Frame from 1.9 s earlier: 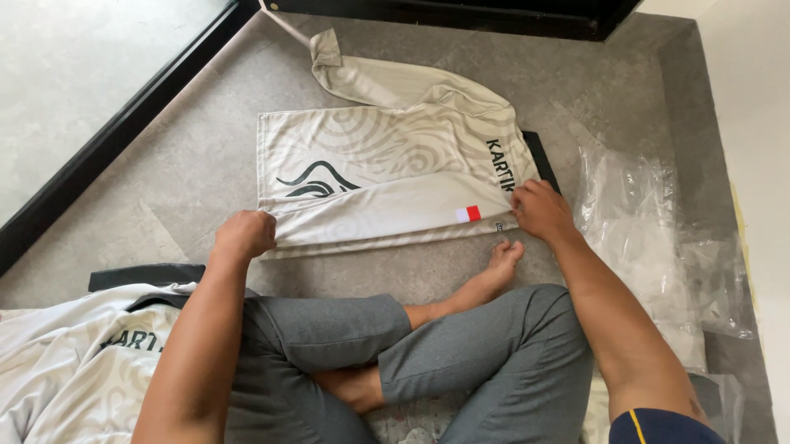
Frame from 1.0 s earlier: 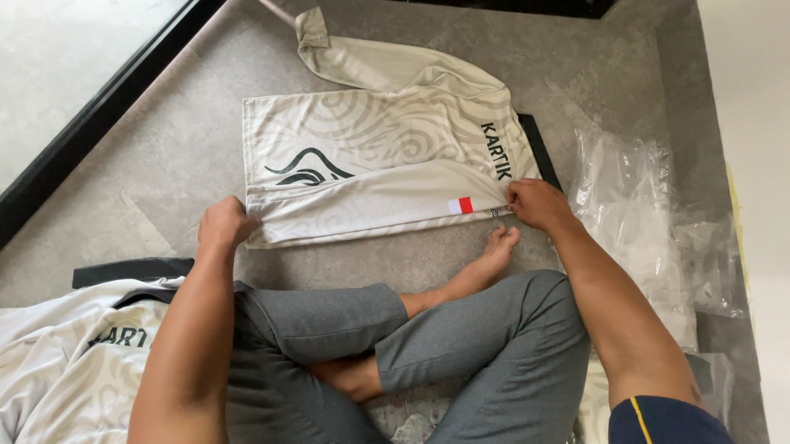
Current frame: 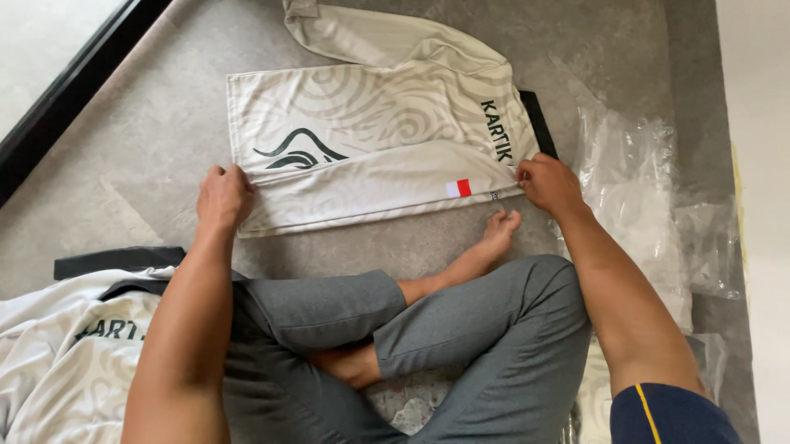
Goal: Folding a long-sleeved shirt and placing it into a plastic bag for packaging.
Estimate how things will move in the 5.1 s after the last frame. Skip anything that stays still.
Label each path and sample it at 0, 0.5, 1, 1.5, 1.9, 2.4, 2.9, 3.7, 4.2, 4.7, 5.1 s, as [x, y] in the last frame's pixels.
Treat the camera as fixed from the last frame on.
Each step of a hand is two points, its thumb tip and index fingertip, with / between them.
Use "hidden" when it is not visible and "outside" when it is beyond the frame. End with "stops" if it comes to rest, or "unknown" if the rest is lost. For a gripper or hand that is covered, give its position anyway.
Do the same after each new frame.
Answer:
white patterned long-sleeved shirt: [380, 143] [378, 143] [378, 145] [380, 145] [381, 151] [377, 169] [373, 163] [374, 155] [380, 190] [374, 196] [371, 198]
left hand: [249, 189]/[243, 186] [249, 192]/[224, 182] [242, 214]/[218, 196] [244, 214]/[228, 212] [244, 223]/[229, 218] [231, 256]/[213, 241] [248, 166]/[227, 140] [217, 103]/[218, 97] [222, 207]/[217, 179] [241, 206]/[232, 193] [239, 204]/[227, 194]
right hand: [521, 184]/[523, 182] [523, 188]/[526, 181] [525, 184]/[529, 177] [526, 184]/[528, 177] [523, 190]/[530, 181] [516, 207]/[523, 200] [508, 137]/[513, 126] [511, 62]/[502, 56] [522, 146]/[518, 136] [442, 119]/[466, 95] [465, 123]/[462, 118]

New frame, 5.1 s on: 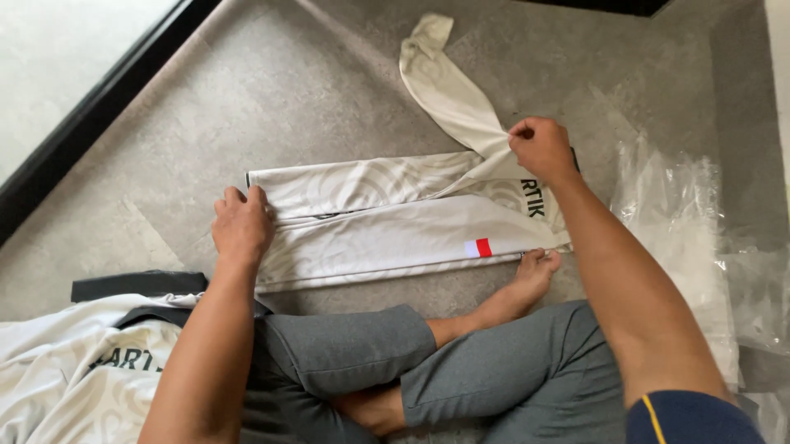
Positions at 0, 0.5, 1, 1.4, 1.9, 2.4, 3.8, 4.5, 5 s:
left hand: [269, 216]/[257, 205] [272, 218]/[259, 208] [273, 219]/[261, 208] [275, 221]/[262, 212] [282, 228]/[278, 220] [268, 221]/[270, 218] [259, 225]/[255, 200] [267, 169]/[269, 164] [267, 163]/[250, 148]
right hand: [514, 140]/[511, 135] [488, 186]/[497, 159] [508, 204]/[497, 202] [463, 221]/[467, 192] [452, 242]/[446, 228] [540, 183]/[555, 158] [568, 177]/[573, 164] [562, 149]/[556, 144] [568, 156]/[579, 140]

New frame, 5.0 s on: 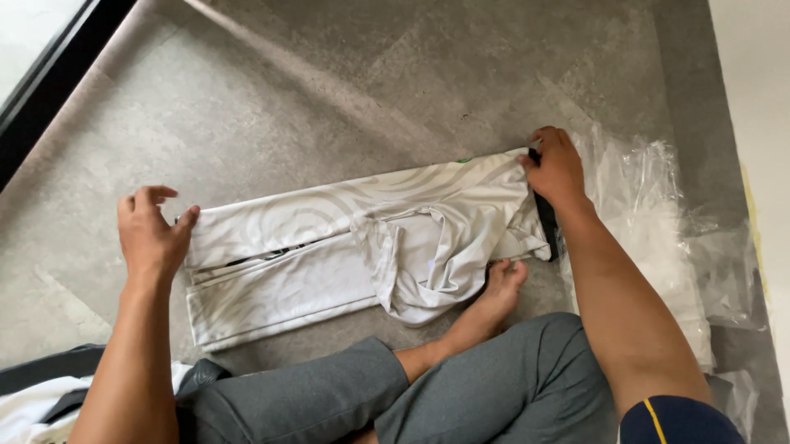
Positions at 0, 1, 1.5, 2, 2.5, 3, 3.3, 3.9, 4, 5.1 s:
left hand: [193, 209]/[169, 194] [238, 279]/[234, 261] [237, 276]/[237, 270] [226, 273]/[229, 268] [224, 267]/[225, 261] [231, 277]/[229, 265] [223, 268]/[226, 263] [211, 278]/[216, 269] [209, 278]/[217, 271] [221, 258]/[203, 237]
right hand: [522, 158]/[532, 140] [514, 190]/[510, 180] [515, 191]/[511, 179] [517, 191]/[512, 185] [438, 228]/[440, 216] [442, 223]/[446, 218] [448, 225]/[449, 217] [451, 233]/[445, 225] [451, 234]/[445, 226] [495, 193]/[507, 159]

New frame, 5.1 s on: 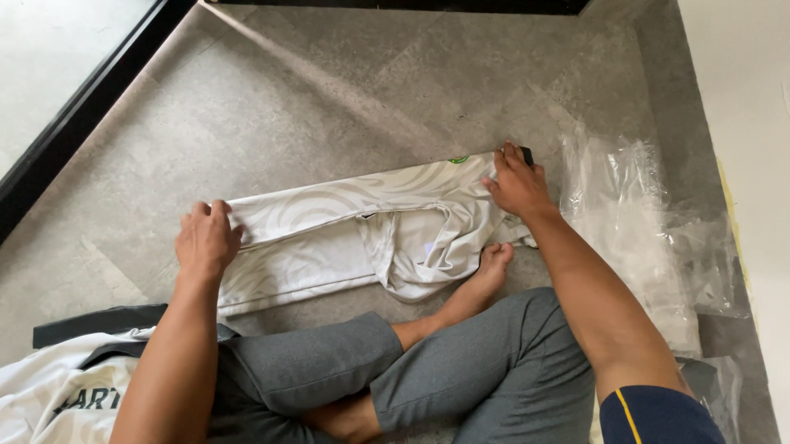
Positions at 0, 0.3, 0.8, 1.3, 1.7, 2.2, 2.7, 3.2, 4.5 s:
white patterned long-sleeved shirt: [377, 229] [375, 228] [376, 224] [373, 233] [372, 245] [377, 243] [376, 242] [374, 241] [379, 229]
left hand: [241, 232]/[227, 213] [229, 210]/[228, 194] [246, 200]/[239, 190] [320, 252]/[318, 239] [301, 252]/[297, 236] [258, 255]/[254, 245] [245, 250]/[249, 247] [250, 256]/[250, 254] [282, 232]/[239, 199]
right hand: [485, 180]/[496, 151] [503, 158]/[496, 135] [474, 151]/[477, 135] [377, 268]/[370, 248] [404, 291]/[395, 256] [453, 239]/[451, 216] [444, 226]/[448, 220] [448, 235]/[443, 227] [479, 182]/[507, 161]

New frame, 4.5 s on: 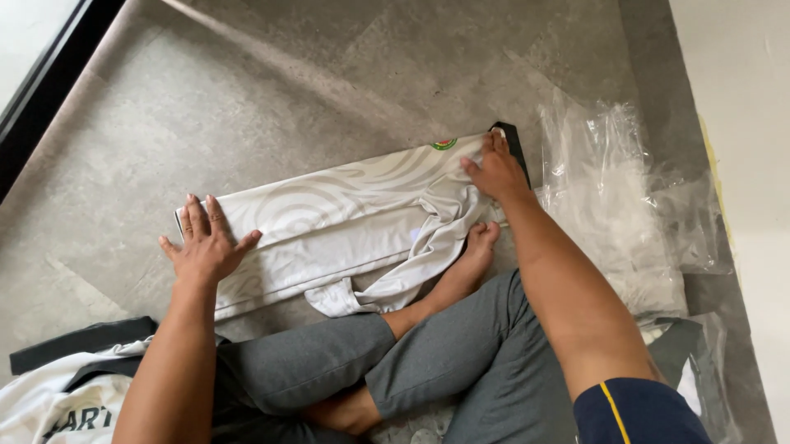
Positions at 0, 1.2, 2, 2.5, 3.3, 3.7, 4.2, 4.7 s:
left hand: [258, 230]/[208, 200] [196, 260]/[180, 250] [259, 260]/[245, 255] [325, 265]/[315, 237] [381, 284]/[377, 262] [338, 314]/[327, 289] [327, 287]/[314, 265] [322, 284]/[308, 264]
right hand: [461, 160]/[487, 136] [410, 240]/[410, 192] [413, 240]/[417, 208] [444, 189]/[437, 177] [487, 194]/[477, 181] [482, 199]/[477, 187] [479, 199]/[474, 184] [481, 199]/[475, 191]

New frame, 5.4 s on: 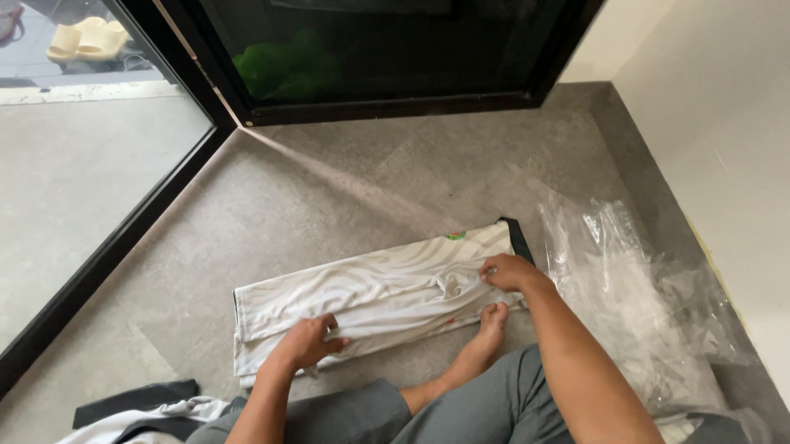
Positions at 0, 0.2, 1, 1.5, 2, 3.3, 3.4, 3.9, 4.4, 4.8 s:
left hand: [347, 343]/[334, 331] [337, 336]/[327, 326] [286, 339]/[283, 331] [273, 310]/[267, 307] [262, 294]/[254, 294] [240, 316]/[214, 303] [235, 313]/[209, 300] [242, 312]/[213, 298] [248, 317]/[221, 302] [246, 318]/[222, 304]
right hand: [484, 279]/[481, 277] [483, 280]/[480, 276] [490, 275]/[486, 274] [486, 263]/[486, 257] [480, 261]/[480, 257] [478, 252]/[477, 232] [477, 256]/[477, 235] [438, 280]/[446, 247] [405, 324]/[407, 280] [430, 289]/[440, 246]

